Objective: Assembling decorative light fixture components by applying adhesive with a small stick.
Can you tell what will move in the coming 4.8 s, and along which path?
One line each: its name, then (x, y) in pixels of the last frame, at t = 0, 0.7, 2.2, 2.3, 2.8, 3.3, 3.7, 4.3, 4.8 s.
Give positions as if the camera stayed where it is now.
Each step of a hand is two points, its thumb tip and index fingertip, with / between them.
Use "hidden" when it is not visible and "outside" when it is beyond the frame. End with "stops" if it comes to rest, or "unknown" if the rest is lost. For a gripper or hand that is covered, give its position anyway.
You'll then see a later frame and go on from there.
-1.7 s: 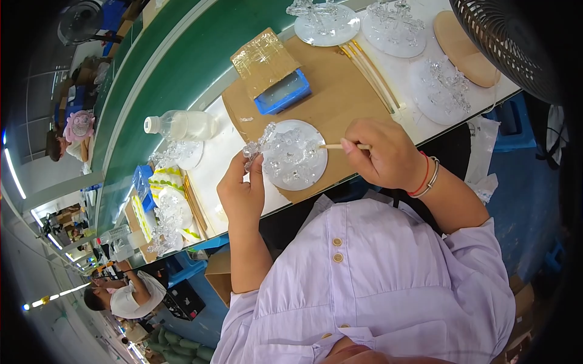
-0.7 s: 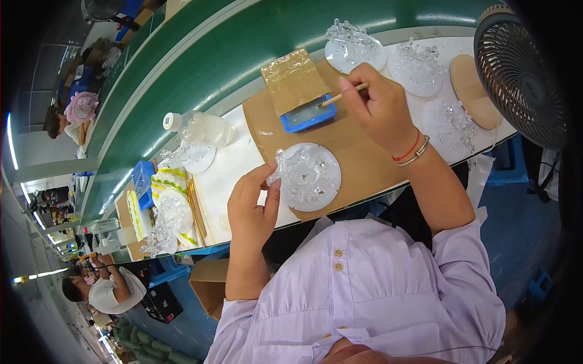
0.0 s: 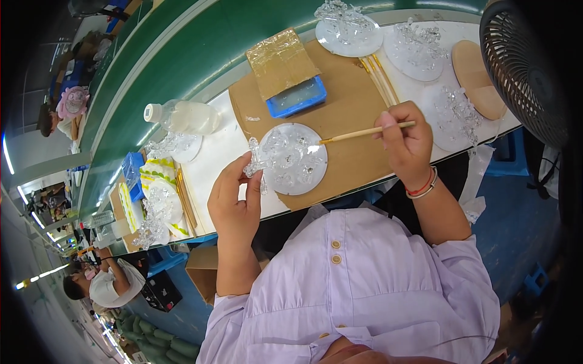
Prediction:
wooden glue stick: (367, 133) (357, 135) (357, 147) (355, 151) (357, 162) (352, 176) (371, 171) (356, 151) (354, 158)
left hand: (259, 173)/(247, 155) (256, 175)/(246, 158) (253, 172)/(241, 155) (253, 171)/(241, 153) (256, 170)/(243, 150) (260, 170)/(246, 151) (264, 175)/(247, 157) (274, 184)/(253, 173) (272, 188)/(253, 171)
right hand: (385, 116)/(387, 123) (365, 122)/(370, 127) (360, 136)/(367, 140) (358, 141)/(365, 146) (359, 152)/(368, 155) (355, 167)/(362, 171) (381, 160)/(386, 163) (363, 145)/(367, 145) (362, 152)/(366, 154)

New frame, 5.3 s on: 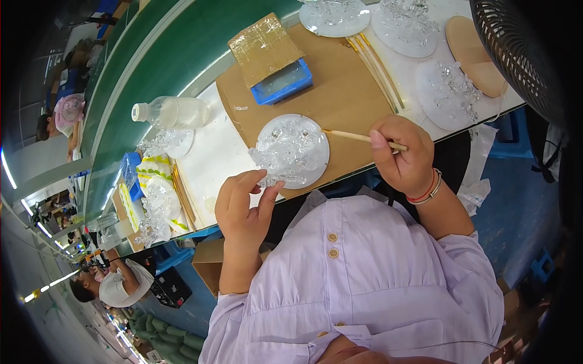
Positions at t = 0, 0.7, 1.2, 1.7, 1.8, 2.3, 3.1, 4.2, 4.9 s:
wooden glue stick: (364, 139) (356, 149) (347, 152) (354, 148) (354, 146) (350, 159) (378, 129) (361, 111) (345, 141)
right hand: (373, 132)/(379, 133) (364, 142)/(369, 144) (352, 146)/(358, 146) (359, 140)/(365, 141) (359, 140)/(365, 141) (354, 154)/(360, 155) (396, 125)/(398, 123) (384, 107)/(386, 107) (353, 139)/(359, 138)

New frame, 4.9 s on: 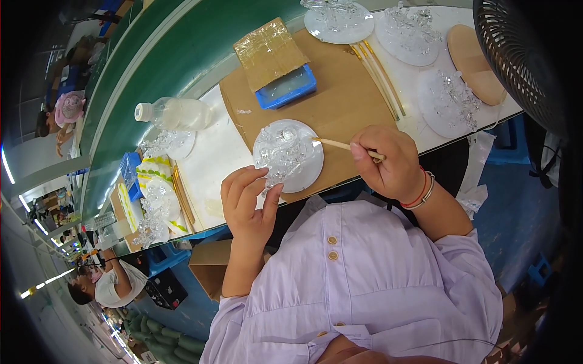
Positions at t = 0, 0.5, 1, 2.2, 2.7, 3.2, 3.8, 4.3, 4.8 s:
wooden glue stick: (348, 147) (348, 152) (349, 153) (343, 166) (349, 165) (374, 153) (363, 151) (361, 159) (367, 172)
clear crystal ornament on white round base: (286, 158) (286, 158) (286, 158) (285, 158) (286, 158) (299, 155) stops
right hand: (356, 145)/(362, 145) (356, 147)/(360, 148) (355, 149)/(359, 150) (349, 163)/(355, 163) (354, 160)/(360, 163) (385, 153)/(388, 151) (372, 153)/(373, 149) (371, 167)/(369, 162) (376, 176)/(374, 170)

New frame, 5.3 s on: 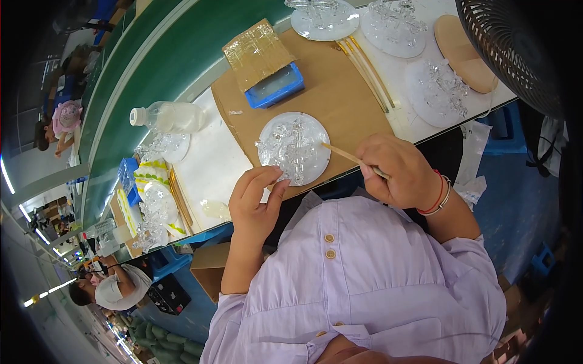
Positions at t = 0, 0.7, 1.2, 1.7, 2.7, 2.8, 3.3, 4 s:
wooden glue stick: (355, 160) (367, 124) (351, 109) (389, 134) (307, 69) (305, 70) (319, 70) (325, 131)
clear crystal ornament on white round base: (293, 150) (281, 150) (282, 148) (275, 146) (271, 160) (268, 152) (270, 149) (273, 149)
left hand: (285, 182)/(278, 172) (278, 174)/(271, 171) (267, 172)/(263, 164) (255, 158)/(252, 152) (275, 177)/(273, 175) (276, 174)/(272, 171) (277, 172)/(274, 167) (275, 174)/(270, 166)
right hand: (366, 168)/(363, 164) (390, 137)/(385, 126) (368, 120)/(365, 108) (424, 132)/(411, 125) (310, 64)/(320, 58) (306, 68)/(313, 59) (329, 63)/(334, 57) (333, 127)/(336, 124)

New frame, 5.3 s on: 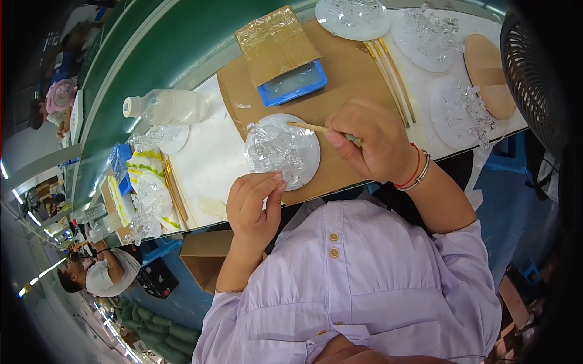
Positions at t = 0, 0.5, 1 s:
wooden glue stick: (323, 130) (324, 127) (336, 136)
right hand: (329, 133)/(336, 127) (332, 128)/(335, 124) (342, 134)/(346, 132)

